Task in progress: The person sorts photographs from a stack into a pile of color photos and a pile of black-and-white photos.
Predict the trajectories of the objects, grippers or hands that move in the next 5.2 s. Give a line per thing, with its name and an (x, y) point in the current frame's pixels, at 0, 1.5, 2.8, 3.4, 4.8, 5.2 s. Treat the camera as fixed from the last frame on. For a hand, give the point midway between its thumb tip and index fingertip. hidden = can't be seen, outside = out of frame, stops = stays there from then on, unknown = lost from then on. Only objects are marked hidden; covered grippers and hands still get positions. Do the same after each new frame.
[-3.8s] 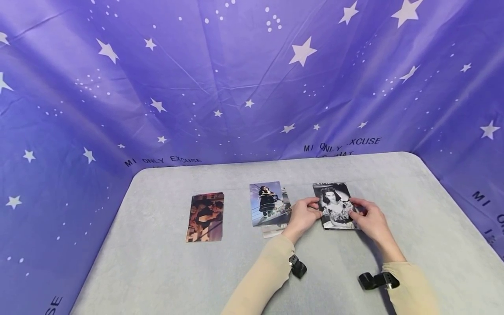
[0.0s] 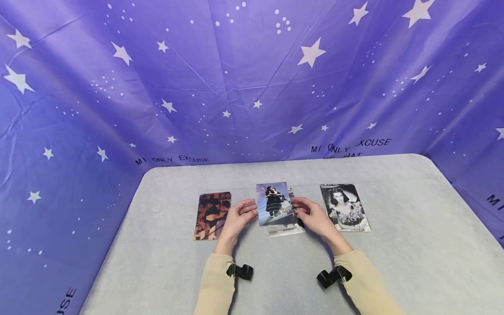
color photo of a woman in a black dress: (275, 204) (269, 207) (246, 211) (231, 215) (212, 215) (211, 216)
left hand: (259, 207) (256, 210) (233, 216) (218, 221) (198, 219) (197, 219)
right hand: (299, 207) (288, 209) (261, 213) (246, 217) (227, 218) (228, 219)

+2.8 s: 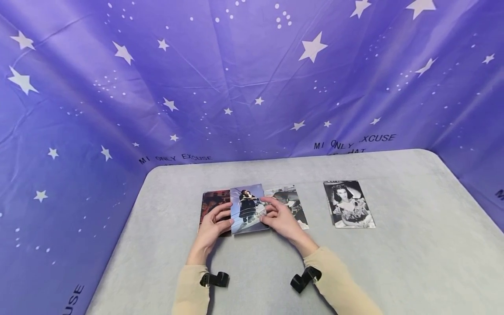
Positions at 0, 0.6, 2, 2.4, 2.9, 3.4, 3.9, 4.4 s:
color photo of a woman in a black dress: (249, 209) (234, 213) (215, 213) stops
left hand: (236, 213) (221, 219) (201, 218) (200, 217) (201, 217) (201, 217) (210, 215) (222, 213)
right hand: (264, 211) (249, 215) (230, 215) (231, 217) (232, 215) (244, 213) (260, 215) (283, 209)

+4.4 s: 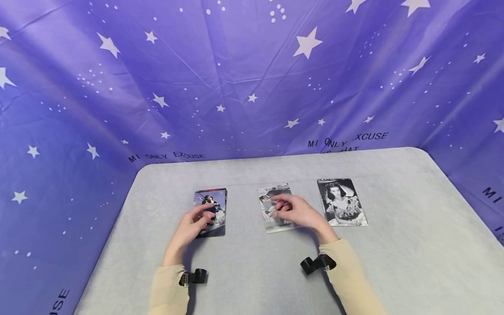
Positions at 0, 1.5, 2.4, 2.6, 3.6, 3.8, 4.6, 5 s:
black-and-white photo of a couple: (279, 207) (279, 207) (280, 207) (280, 207) (294, 203) (296, 203) (319, 204) (332, 203)
left hand: (214, 213) (262, 211) (266, 211) (267, 210) (281, 204) (284, 204) (307, 205) (320, 203)
right hand: (276, 208) (297, 203) (297, 206) (298, 205) (312, 202) (315, 202) (336, 201) (350, 200)

